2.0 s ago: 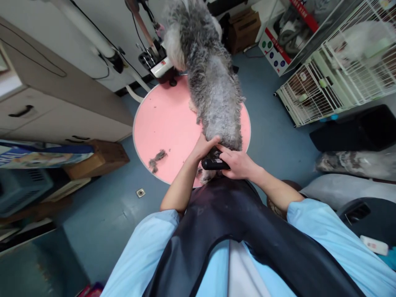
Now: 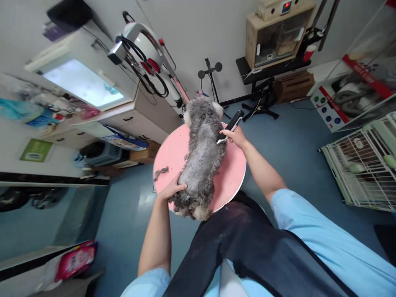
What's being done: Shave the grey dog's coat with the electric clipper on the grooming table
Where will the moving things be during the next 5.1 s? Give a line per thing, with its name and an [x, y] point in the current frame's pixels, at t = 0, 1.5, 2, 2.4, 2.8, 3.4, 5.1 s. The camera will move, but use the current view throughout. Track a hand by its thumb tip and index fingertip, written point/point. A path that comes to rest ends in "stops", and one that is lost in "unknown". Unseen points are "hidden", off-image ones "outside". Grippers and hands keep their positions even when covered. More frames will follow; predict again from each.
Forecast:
black electric clipper: [231, 125] [230, 162] [233, 163] [237, 155] [241, 113] [223, 106] [219, 104]
left hand: [188, 184]/[187, 171] [186, 186]/[189, 173] [187, 185]/[190, 172] [187, 184]/[189, 170] [193, 153]/[190, 146] [213, 153]/[213, 145] unknown
right hand: [222, 132]/[223, 133] [221, 163]/[224, 161] [223, 165]/[227, 164] [225, 161]/[229, 156] [229, 120]/[232, 117] [218, 119]/[216, 118] [216, 103]/[216, 110]

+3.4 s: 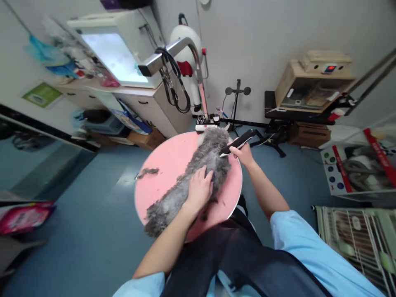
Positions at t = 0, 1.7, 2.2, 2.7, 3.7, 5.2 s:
black electric clipper: [238, 142] [234, 132] [233, 127] [232, 119] [235, 114] [221, 122]
grey shaggy dog: [192, 180] hidden hidden [218, 152] [226, 140] [220, 146]
right hand: [228, 152]/[227, 149] [232, 130]/[230, 135] unknown

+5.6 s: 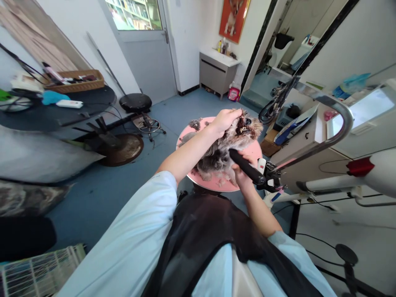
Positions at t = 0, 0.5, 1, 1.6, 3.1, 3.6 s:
black electric clipper: [247, 167] [228, 170] [233, 169] [232, 173] [239, 156] [235, 159]
grey shaggy dog: [222, 148] [219, 147] [221, 149] [221, 147] [228, 143] [228, 141]
left hand: [245, 110]/[241, 118] [243, 110]/[239, 117] [237, 106]/[234, 115] [233, 107]/[231, 116] [219, 100]/[224, 104] [219, 99]/[225, 103]
right hand: [227, 165]/[237, 157] [216, 173]/[222, 164] [225, 171]/[229, 162] [224, 176]/[229, 168] [231, 159]/[233, 153] [229, 164]/[231, 158]

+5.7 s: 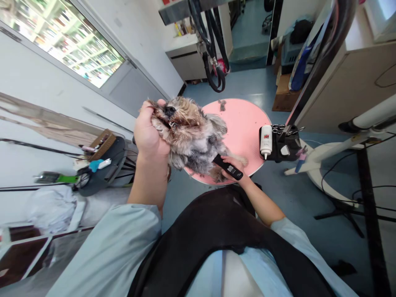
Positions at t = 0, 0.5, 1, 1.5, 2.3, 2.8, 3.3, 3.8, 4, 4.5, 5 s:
black electric clipper: [228, 167] [228, 169] [217, 157] [221, 155] [227, 170] [226, 172] [229, 171] [229, 152] [229, 143] [243, 136] [234, 131]
grey shaggy dog: [195, 140] [194, 139] [197, 137] [201, 139] [199, 141] [199, 138] [199, 141] [199, 142] [199, 144] [203, 144] [200, 143]
left hand: [150, 102]/[151, 107] [155, 104]/[155, 108] [170, 87]/[182, 93] [176, 85]/[191, 82] [179, 86]/[188, 92] [172, 88]/[181, 93] [168, 92]/[174, 97] [168, 94]/[172, 103] [162, 94]/[170, 103] [160, 88]/[172, 100] [163, 89]/[165, 98]
right hand: [222, 173]/[223, 163] [221, 171]/[222, 163] [208, 163]/[211, 152] [208, 162]/[213, 152] [216, 173]/[221, 164] [218, 175]/[222, 167] [220, 171]/[225, 166] unknown

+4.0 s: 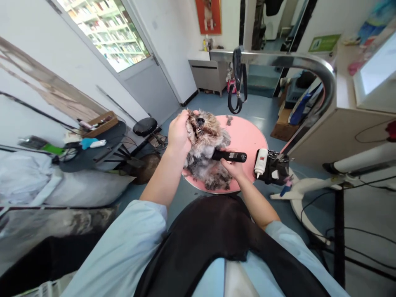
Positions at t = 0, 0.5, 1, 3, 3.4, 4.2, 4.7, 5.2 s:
black electric clipper: [230, 156] [244, 153] [238, 147] [223, 154] [222, 157] [222, 156] [222, 156] [219, 161]
grey shaggy dog: [205, 150] [209, 151] [207, 150] [198, 147] stops
left hand: [188, 104]/[192, 112] [188, 99]/[195, 110] [190, 100]/[190, 107] [216, 104]/[219, 110] [214, 103]/[217, 109] stops
right hand: [221, 158]/[226, 151] [228, 154]/[236, 146] [224, 153]/[231, 142] [206, 149]/[217, 147] [204, 151]/[216, 147] unknown

